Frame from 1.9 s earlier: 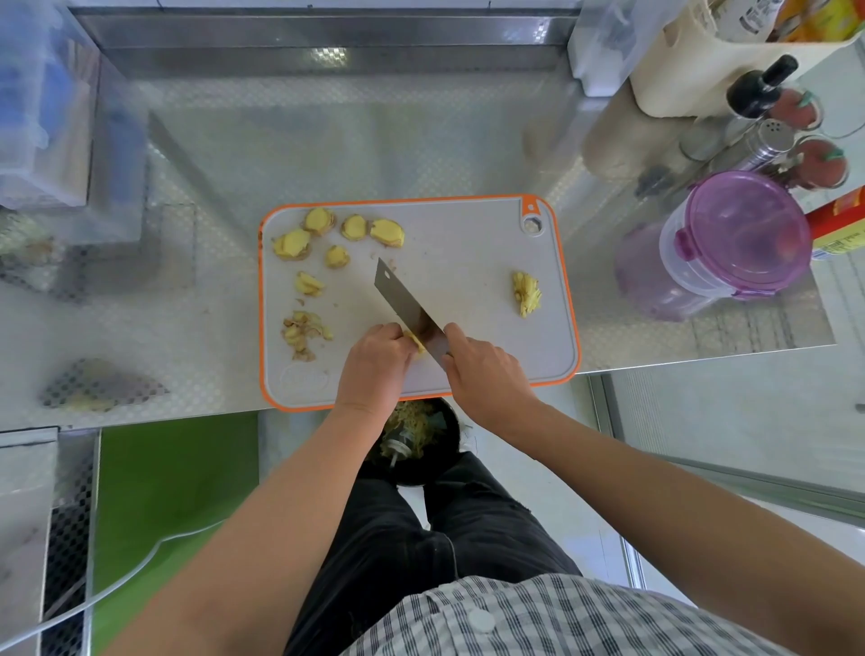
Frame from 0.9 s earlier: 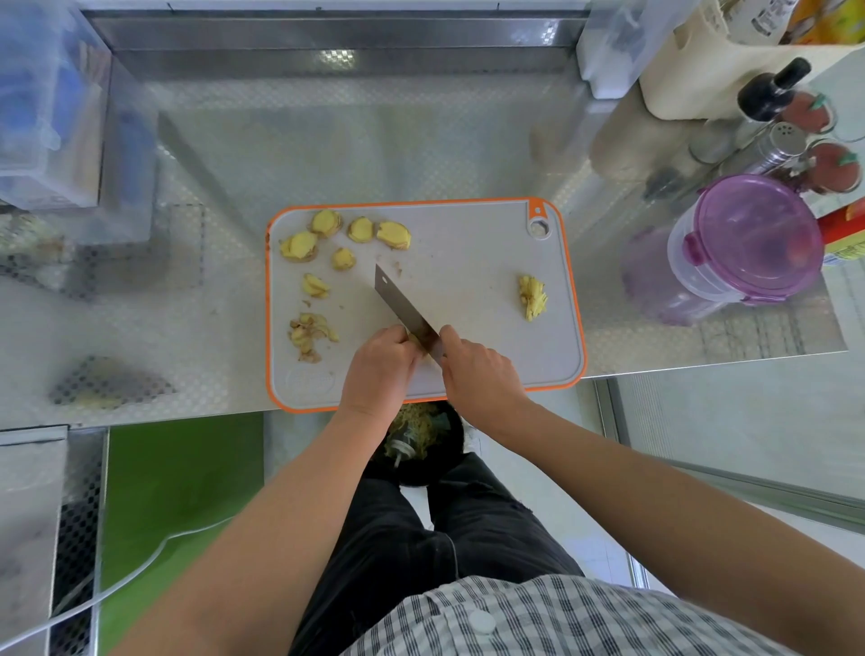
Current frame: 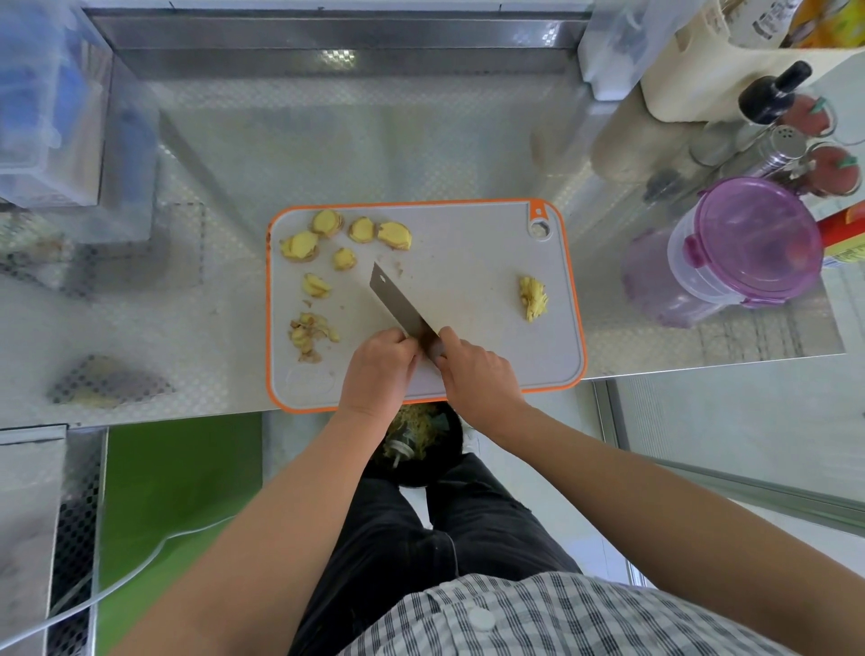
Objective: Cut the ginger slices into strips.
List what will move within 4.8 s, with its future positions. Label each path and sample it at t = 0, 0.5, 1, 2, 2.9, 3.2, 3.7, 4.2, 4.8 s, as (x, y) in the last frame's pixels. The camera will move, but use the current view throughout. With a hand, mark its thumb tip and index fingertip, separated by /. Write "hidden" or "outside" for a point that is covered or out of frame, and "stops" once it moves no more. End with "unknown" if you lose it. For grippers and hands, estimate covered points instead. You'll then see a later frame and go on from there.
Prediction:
steel cleaver with black handle: (411, 319) (410, 323) (409, 319) (413, 316) (412, 324) (412, 327) (408, 327) (399, 344) (500, 303)
stack of ginger slices: (420, 353) (418, 355) (410, 350) (414, 350) (415, 356) (428, 344) (428, 337) (451, 332) (477, 305)
left hand: (408, 355)/(405, 366) (409, 356)/(406, 343) (411, 355)/(401, 339) (407, 351)/(410, 362) (408, 352)/(411, 359) (409, 349)/(413, 360) (404, 354)/(413, 359) (381, 350)/(389, 363) (430, 334)/(431, 319)
right hand: (446, 355)/(446, 351) (449, 358)/(446, 353) (442, 354)/(447, 353) (441, 354)/(448, 352) (444, 360)/(447, 359) (449, 363)/(446, 358) (439, 364)/(438, 351) (431, 379)/(434, 365) (514, 339)/(518, 337)

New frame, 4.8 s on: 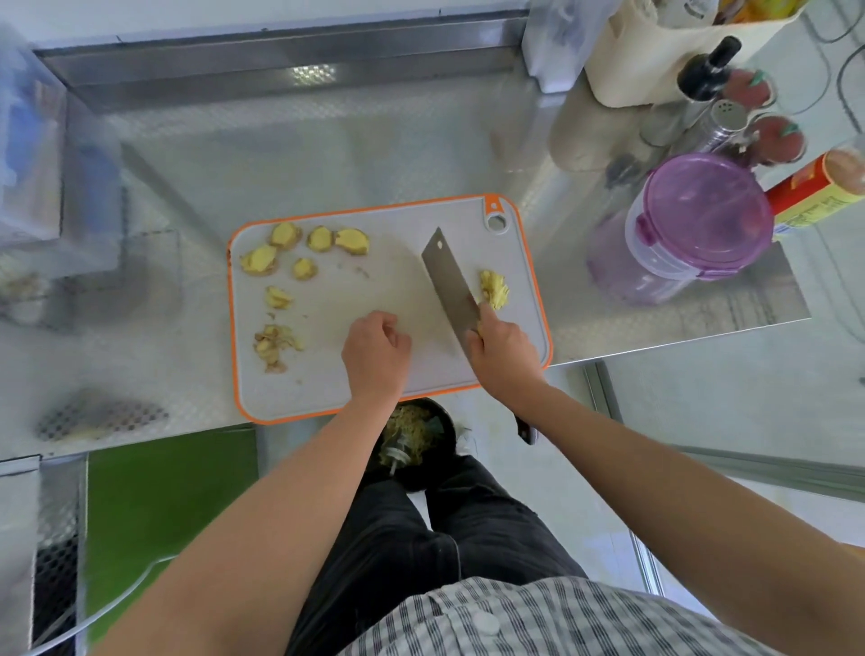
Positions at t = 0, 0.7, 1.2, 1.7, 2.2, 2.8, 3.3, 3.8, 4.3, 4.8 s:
steel cleaver with black handle: (457, 298) (432, 256) (424, 257) (397, 305) (403, 311) (402, 316) (398, 318) (396, 315) (391, 308) (388, 310)
stack of ginger slices: (440, 302) (464, 279) (474, 296) (474, 296) (474, 296) (474, 296) (474, 296) (474, 296) hidden hidden
oval stack of ginger slices: (351, 241) (355, 234) (379, 262) (388, 323) (382, 329) stops
left hand: (394, 334)/(394, 320) (358, 273)/(366, 235) (371, 270)/(364, 251) (381, 345)/(377, 323) (380, 343)/(371, 322) (394, 348)/(374, 328) (377, 356)/(380, 344) (364, 378)/(375, 364) (374, 367)/(376, 362) (364, 370)/(376, 361)
right hand: (474, 331)/(478, 330) (452, 281)/(453, 273) (444, 282)/(447, 277) (429, 333)/(432, 331) (436, 341)/(442, 342) (433, 348)/(436, 342) (426, 350)/(426, 340) (432, 347)/(425, 334) (419, 344)/(423, 342) (426, 342)/(422, 337)

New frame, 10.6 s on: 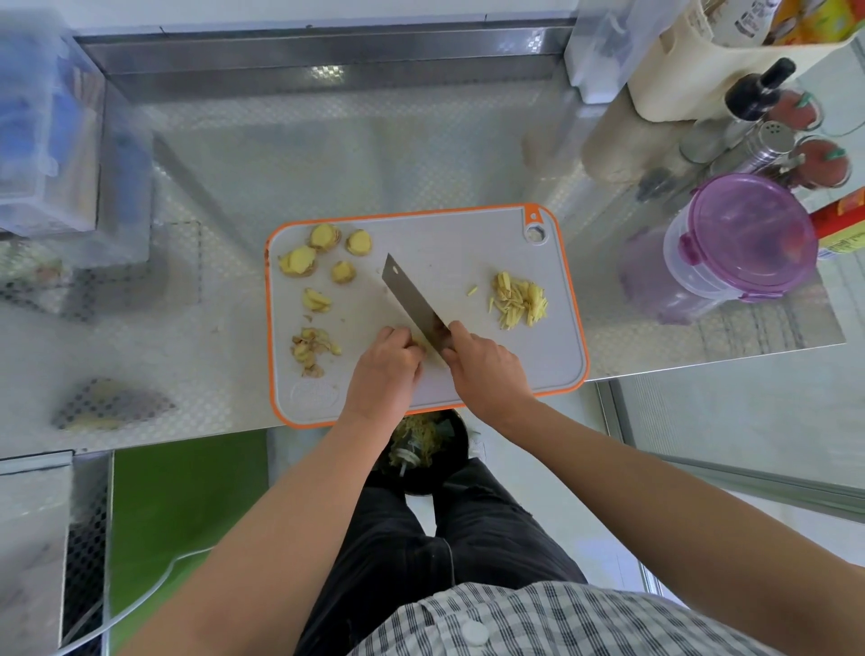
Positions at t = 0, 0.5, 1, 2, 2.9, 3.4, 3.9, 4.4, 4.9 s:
steel cleaver with black handle: (422, 312) (421, 323) (411, 320) (416, 326) (411, 325) (415, 323) (413, 326) (411, 316) (410, 326)
left hand: (408, 369)/(413, 369) (407, 367)/(416, 363) (413, 362)/(417, 362) (416, 349)/(414, 359) (416, 354)/(413, 361) (418, 353)/(413, 362) (419, 350)/(411, 361) (412, 358)/(408, 362) (415, 362)/(396, 362)
right hand: (448, 347)/(454, 345) (454, 355)/(454, 348) (453, 358)/(446, 344) (459, 361)/(450, 350) (450, 360)/(446, 351) (441, 353)/(448, 351) (441, 355)/(449, 355) stops

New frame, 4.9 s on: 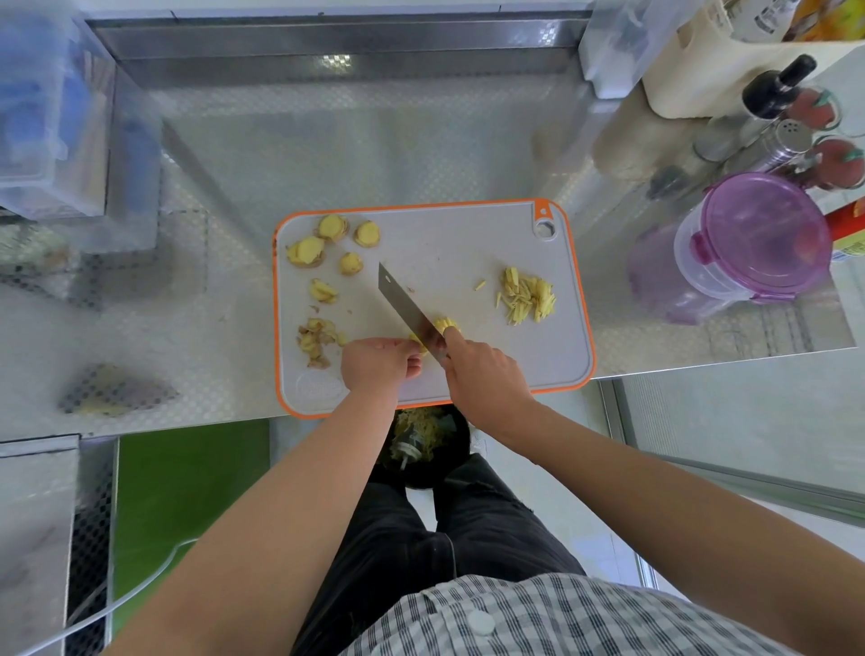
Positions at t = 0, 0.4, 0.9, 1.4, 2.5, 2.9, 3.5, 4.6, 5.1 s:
steel cleaver with black handle: (418, 319) (419, 312) (410, 318) (416, 319) (418, 315) (417, 321) (414, 323) (405, 333) (415, 338)
oval stack of ginger slices: (430, 337) (430, 337) (441, 330) (441, 328) (441, 328) stops
left hand: (421, 356)/(403, 355) (421, 351)/(413, 353) (419, 351)/(413, 350) (406, 357)/(399, 341) (420, 350)/(415, 350) (411, 349)/(417, 350) (408, 350)/(419, 359) (386, 342)/(403, 357) (380, 339)/(379, 338)
right hand: (452, 353)/(450, 345) (446, 346)/(451, 344) (448, 356)/(444, 349) (448, 351)/(450, 345) (444, 351)/(451, 346) (449, 356)/(450, 348) (445, 360)/(446, 353) (434, 367)/(441, 367) (443, 367)/(448, 363)

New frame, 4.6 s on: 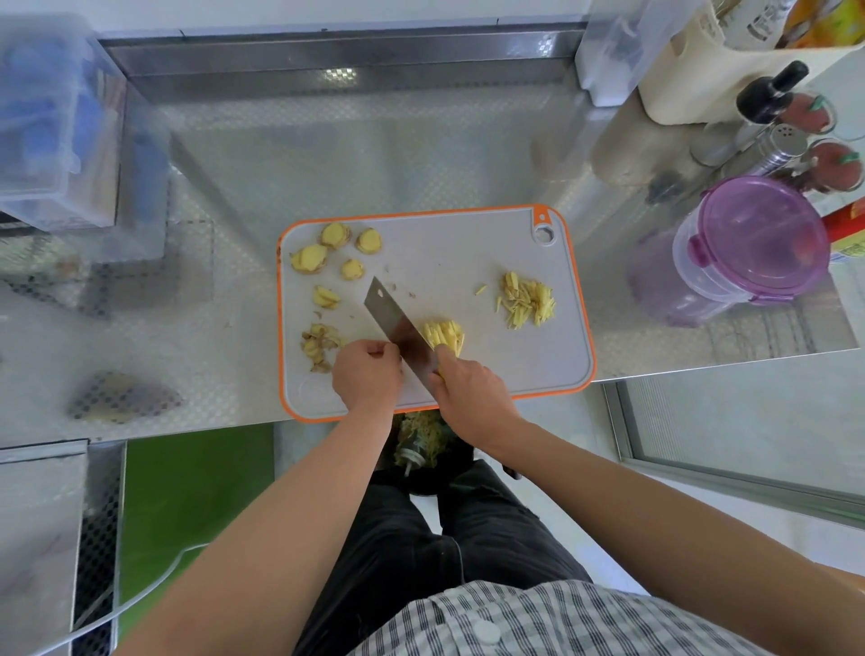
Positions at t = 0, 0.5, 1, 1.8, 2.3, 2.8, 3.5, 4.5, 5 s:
steel cleaver with black handle: (406, 337) (415, 342) (485, 302) (465, 253) (457, 252) (448, 296) (436, 311) (436, 304) (432, 312)
oval stack of ginger slices: (442, 335) (448, 334) (510, 313) (505, 298) stops
round stack of ginger slices: (369, 241) (369, 241) (369, 241) (385, 245) (394, 248) (435, 336) stops
left hand: (387, 346)/(404, 361) (381, 344)/(380, 342) (416, 338)/(412, 322) (379, 258)/(370, 233) (390, 265)/(378, 246) (423, 360)/(426, 323) (403, 375)/(416, 367) stops
right hand: (435, 370)/(441, 370) (443, 370)/(449, 366) (506, 334)/(512, 335) (487, 282)/(495, 287) (479, 281)/(486, 286) (472, 331)/(481, 333) (468, 344)/(471, 342) (463, 341)/(467, 340) (470, 345)/(466, 342)

